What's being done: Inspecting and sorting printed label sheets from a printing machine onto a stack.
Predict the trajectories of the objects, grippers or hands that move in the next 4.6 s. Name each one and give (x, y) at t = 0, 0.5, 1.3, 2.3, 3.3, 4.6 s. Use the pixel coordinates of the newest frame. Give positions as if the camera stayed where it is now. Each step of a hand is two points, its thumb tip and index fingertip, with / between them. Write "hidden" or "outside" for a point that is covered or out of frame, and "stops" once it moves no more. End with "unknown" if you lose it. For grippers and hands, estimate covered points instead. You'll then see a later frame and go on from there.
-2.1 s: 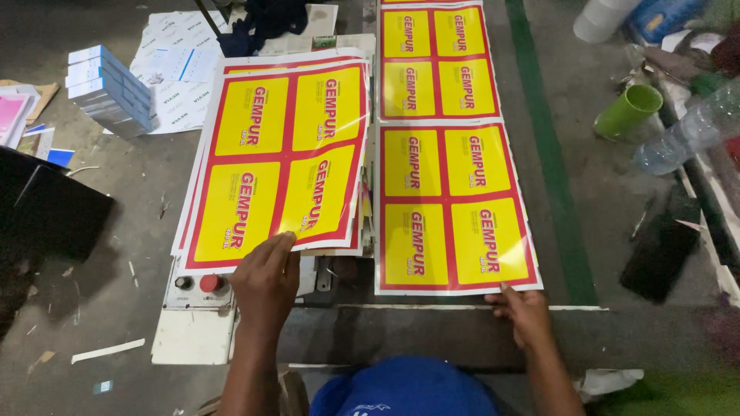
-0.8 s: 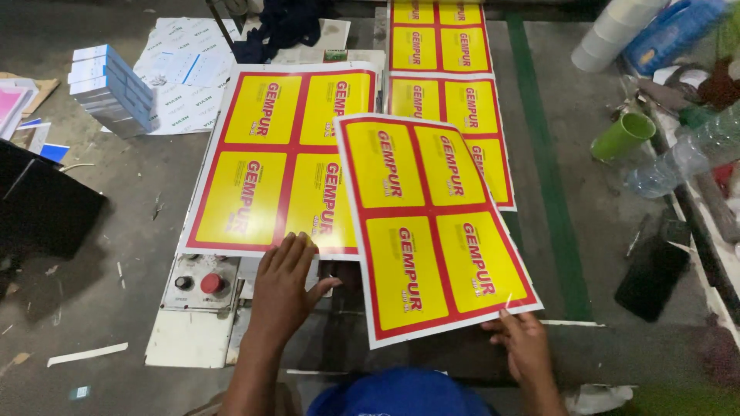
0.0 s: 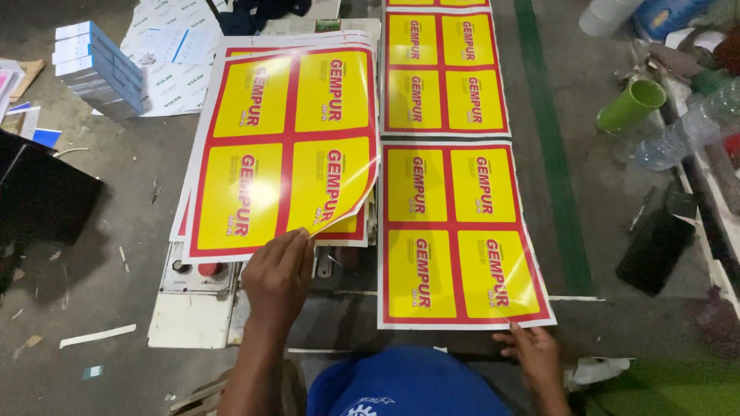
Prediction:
yellow and red label sheet: (452, 226) (449, 186) (447, 17) stops
yellow and red label sheet: (288, 138) (292, 148) (354, 177) (456, 232) (453, 66) (453, 66)
yellow and red label sheet: hidden hidden (239, 139) (284, 148) (277, 139) (474, 217)
yellow and red label sheet: hidden hidden hidden hidden (335, 187) (288, 137)
left hand: (311, 240)/(304, 235) (313, 241)/(306, 235) (411, 290)/(404, 268) (298, 242)/(293, 232) (278, 239)/(273, 230) (308, 256)/(309, 236)
right hand: (514, 325)/(511, 317) (504, 272)/(499, 269) (448, 269)/(439, 262) (529, 326)/(527, 319) (494, 290)/(487, 280) (528, 315)/(530, 308)

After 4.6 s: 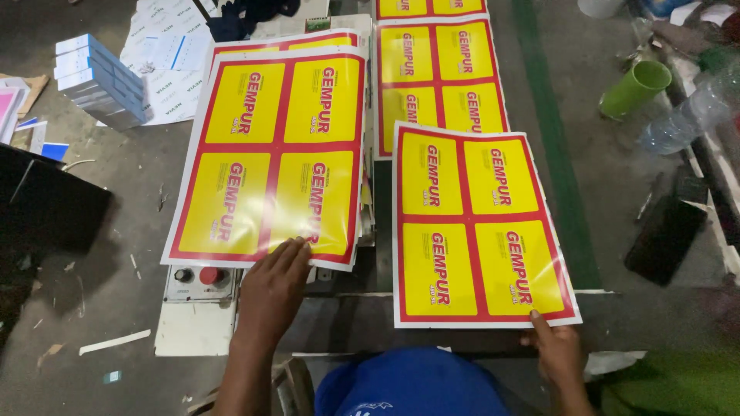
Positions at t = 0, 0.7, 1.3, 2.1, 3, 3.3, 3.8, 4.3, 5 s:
yellow and red label sheet: (469, 218) (442, 205) (415, 77) stops
yellow and red label sheet: (277, 148) (273, 154) (289, 164) (414, 206) (442, 227) (435, 210) (416, 41) stops
yellow and red label sheet: hidden hidden (194, 191) (268, 154) (279, 155) (278, 161) (278, 172) (321, 201) (454, 223)
yellow and red label sheet: hidden hidden hidden hidden hidden hidden (182, 194) (182, 194) (273, 145)
left hand: (305, 266)/(305, 245) (287, 256)/(286, 242) (365, 264)/(362, 249) (314, 291)/(302, 257) (297, 249)/(291, 240) (298, 252)/(293, 245) (330, 265)/(326, 255) (394, 297)/(389, 278) (310, 265)/(307, 243)
right hand: (534, 312)/(536, 305) (503, 284)/(503, 279) (454, 279)/(447, 266) (522, 286)/(517, 281) (525, 321)/(521, 315) (514, 289)/(510, 287) (485, 287)/(478, 277) (437, 276)/(429, 269) (536, 312)/(533, 306)

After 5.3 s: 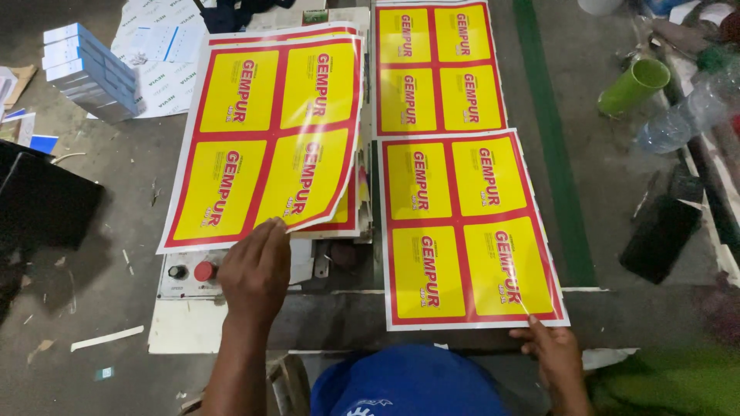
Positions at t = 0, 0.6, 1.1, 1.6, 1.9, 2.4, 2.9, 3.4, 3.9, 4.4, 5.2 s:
yellow and red label sheet: (458, 221) (442, 189) outside stops
yellow and red label sheet: (273, 134) (275, 143) (298, 169) (349, 184) (415, 201) (458, 228) (446, 207) outside stops
yellow and red label sheet: hidden hidden (187, 172) (187, 172) (264, 129) (269, 136) (273, 141) (263, 162) (348, 166) (455, 211) (443, 220)
yellow and red label sheet: hidden hidden hidden hidden hidden hidden hidden (173, 189) (173, 189) (261, 131) (269, 141)
left hand: (287, 236)/(284, 224) (300, 242)/(296, 234) (366, 265)/(364, 254) (373, 281)/(366, 260) (323, 255)/(301, 230) (292, 246)/(292, 230) (305, 243)/(299, 237) (337, 257)/(330, 247) (419, 286)/(414, 267) (325, 261)/(296, 224) (306, 239)/(299, 233)
right hand: (532, 318)/(530, 310) (508, 269)/(505, 268) (452, 276)/(447, 263) (458, 269)/(450, 261) (512, 286)/(508, 279) (540, 314)/(537, 308) (518, 291)/(515, 285) (499, 271)/(492, 269) (441, 253)/(435, 250) (531, 295)/(533, 287) (520, 309)/(517, 308)

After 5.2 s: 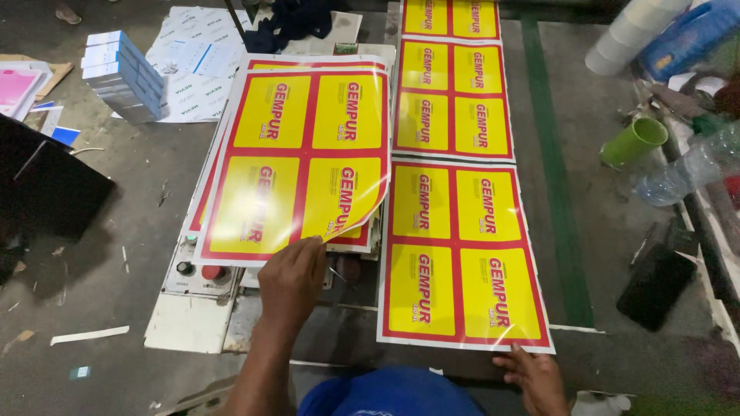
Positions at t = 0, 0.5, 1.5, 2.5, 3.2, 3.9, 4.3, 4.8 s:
yellow and red label sheet: (454, 244) (453, 207) (461, 18) stops
yellow and red label sheet: (305, 153) (306, 155) (415, 207) (455, 246) (453, 107) stops
yellow and red label sheet: hidden hidden (296, 143) (298, 147) (287, 150) (347, 186) (448, 215) (458, 253)
yellow and red label sheet: hidden hidden hidden hidden (334, 191) (334, 191) (300, 145) (296, 147)
left hand: (323, 248)/(317, 242) (322, 248)/(316, 239) (350, 256)/(338, 233) (314, 258)/(316, 245) (272, 232)/(267, 222) (390, 295)/(387, 273) (336, 278)/(325, 241) (307, 245)/(303, 236)
right hand: (517, 345)/(515, 343) (509, 298)/(504, 299) (489, 298)/(492, 282) (509, 337)/(516, 329) (506, 306)/(500, 306) (434, 274)/(433, 262) (518, 314)/(515, 309) (526, 349)/(524, 344)

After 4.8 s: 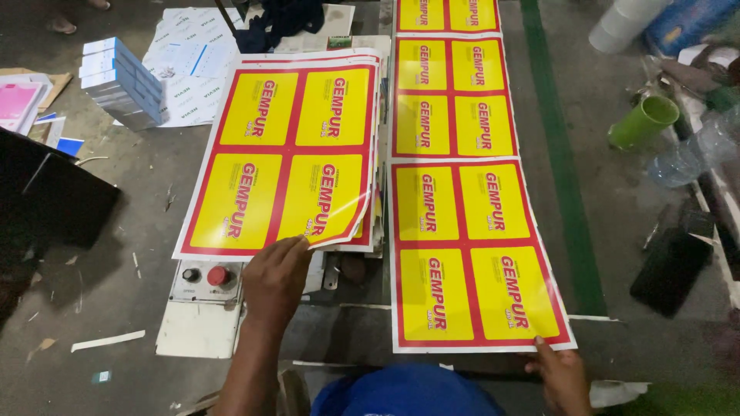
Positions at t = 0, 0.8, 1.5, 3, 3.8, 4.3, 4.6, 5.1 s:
yellow and red label sheet: (465, 244) outside stops
yellow and red label sheet: (288, 150) (288, 153) (326, 197) (469, 240) (469, 171) (463, 118) (460, 107) (476, 29)
yellow and red label sheet: hidden (329, 182) (329, 182) (292, 145) (285, 144) (280, 145) (279, 147) (289, 146)
left hand: (307, 249)/(302, 240) (255, 225)/(251, 216) (411, 294)/(406, 268) (303, 232)/(297, 224) (297, 236)/(291, 228) (293, 240)/(286, 230) (289, 240)/(283, 230) (323, 236)/(320, 223)
right hand: (539, 338)/(537, 333) (529, 303)/(526, 298) (446, 268)/(438, 259) (543, 339)/(541, 332) (528, 253)/(525, 248) (504, 197)/(500, 195) (503, 182)/(499, 180) (457, 215)/(450, 209)

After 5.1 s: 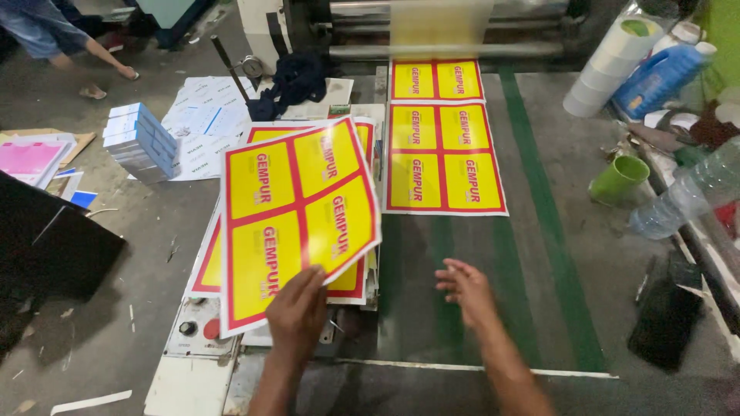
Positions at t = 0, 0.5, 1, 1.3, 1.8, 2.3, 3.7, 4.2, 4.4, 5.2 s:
yellow and red label sheet: (299, 205) (377, 207) (449, 236) (450, 225) (449, 188) (428, 87) stops
yellow and red label sheet: (347, 281) (347, 281) (298, 198) (300, 196) (302, 199) (307, 184) (450, 229) (439, 185) stops
yellow and red label sheet: hidden hidden hidden hidden hidden (357, 261) (299, 200) (290, 198) (288, 201) (412, 223)
left hand: (324, 284)/(322, 272) (405, 314)/(403, 293) (325, 309)/(321, 283) (324, 302)/(323, 289) (314, 305)/(319, 290) (319, 275)/(315, 269) (329, 305)/(328, 290) (314, 297)/(314, 283) (316, 291)/(315, 277) (355, 313)/(348, 292)
right hand: (453, 268)/(446, 261) (452, 287)/(448, 284) (509, 317)/(505, 313) (496, 302)/(493, 297) (484, 248)/(480, 245) (452, 287)/(450, 276) (507, 304)/(506, 299) (493, 264)/(491, 264) (459, 292)/(457, 284) (505, 322)/(500, 318)

